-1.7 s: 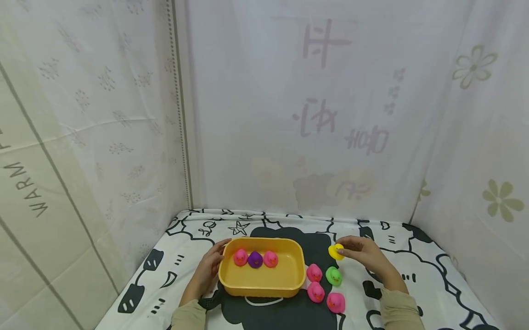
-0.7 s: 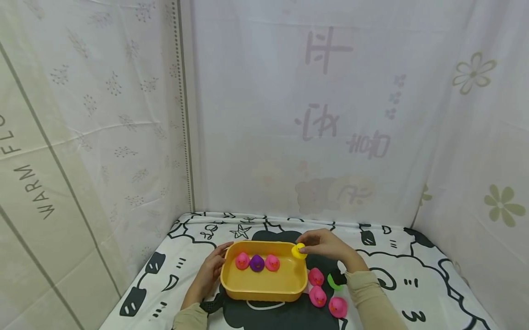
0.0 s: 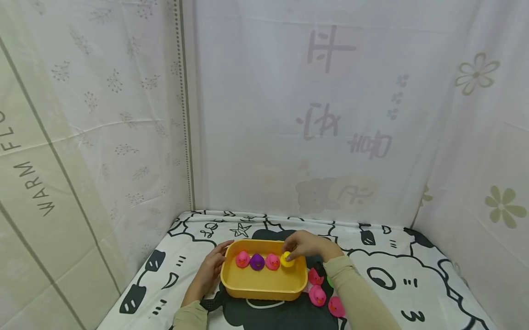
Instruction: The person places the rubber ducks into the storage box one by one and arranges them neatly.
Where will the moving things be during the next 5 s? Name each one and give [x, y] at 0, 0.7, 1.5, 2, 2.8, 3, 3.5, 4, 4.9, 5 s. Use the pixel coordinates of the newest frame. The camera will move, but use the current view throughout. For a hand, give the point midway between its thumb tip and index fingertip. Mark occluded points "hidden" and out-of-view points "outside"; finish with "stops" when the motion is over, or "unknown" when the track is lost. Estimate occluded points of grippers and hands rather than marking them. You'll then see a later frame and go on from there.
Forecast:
right hand: [278, 259] [278, 266] [279, 258] [305, 256] [310, 274] stops

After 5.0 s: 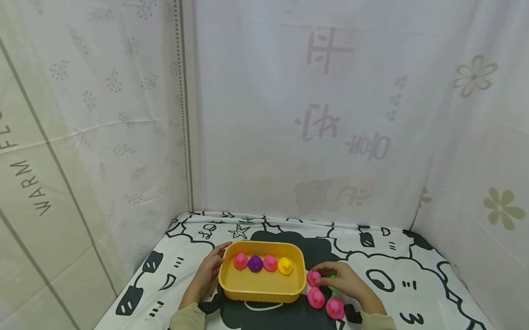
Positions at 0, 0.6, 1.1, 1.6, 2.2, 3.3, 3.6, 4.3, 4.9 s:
pink rubber duck: [314, 279] [314, 278] [316, 274] [318, 256] [278, 255] [242, 282] stops
right hand: [308, 277] [309, 276] [310, 272] [313, 256] [270, 255] [231, 282] [228, 282] [274, 263] [332, 274]

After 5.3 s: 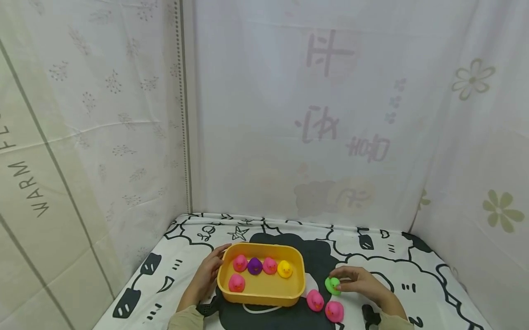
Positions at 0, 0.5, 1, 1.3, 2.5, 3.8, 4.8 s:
green rubber duck: [333, 285] [333, 283] [333, 282] [333, 282] [333, 282] [312, 258] [259, 274]
right hand: [328, 281] [327, 280] [328, 279] [328, 277] [328, 277] [306, 255] [249, 273]

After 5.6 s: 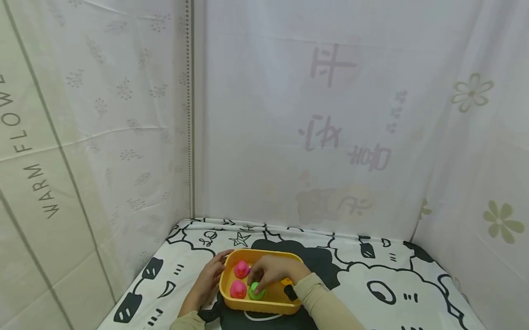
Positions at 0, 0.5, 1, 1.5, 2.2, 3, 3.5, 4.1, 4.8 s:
pink rubber duck: [316, 309] [316, 309] [316, 309] [316, 309] [316, 309] [316, 309] [318, 291] stops
right hand: [244, 291] [248, 281] [269, 274] [316, 271] [314, 296] [310, 307] [315, 289] stops

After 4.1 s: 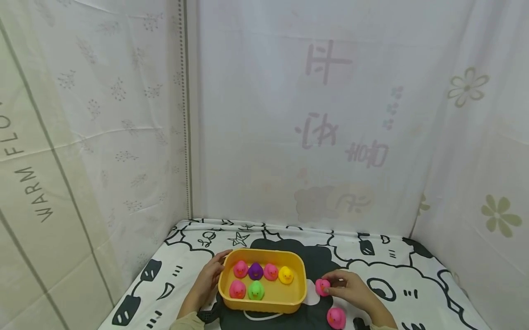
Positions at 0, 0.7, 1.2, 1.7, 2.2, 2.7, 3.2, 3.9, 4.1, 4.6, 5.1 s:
pink rubber duck: [322, 287] [321, 289] [321, 289] [320, 283] [308, 271] [284, 280] [275, 287] stops
right hand: [318, 286] [316, 288] [316, 287] [315, 279] [303, 269] [278, 279] [266, 285] [266, 289] [265, 288] [265, 283] [293, 281]

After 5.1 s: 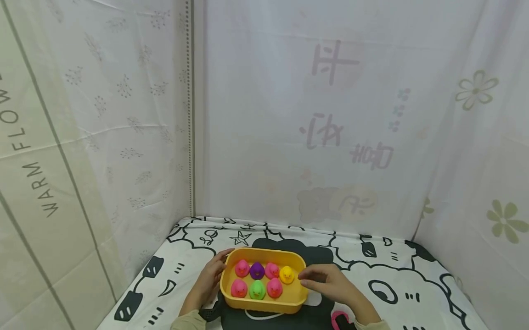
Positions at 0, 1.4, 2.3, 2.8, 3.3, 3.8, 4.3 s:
pink rubber duck: [338, 319] [339, 325] [338, 326] [338, 303] [338, 303] [337, 301] [328, 286]
right hand: [295, 281] [338, 329] outside [333, 305] [332, 305] [330, 300] [321, 284]

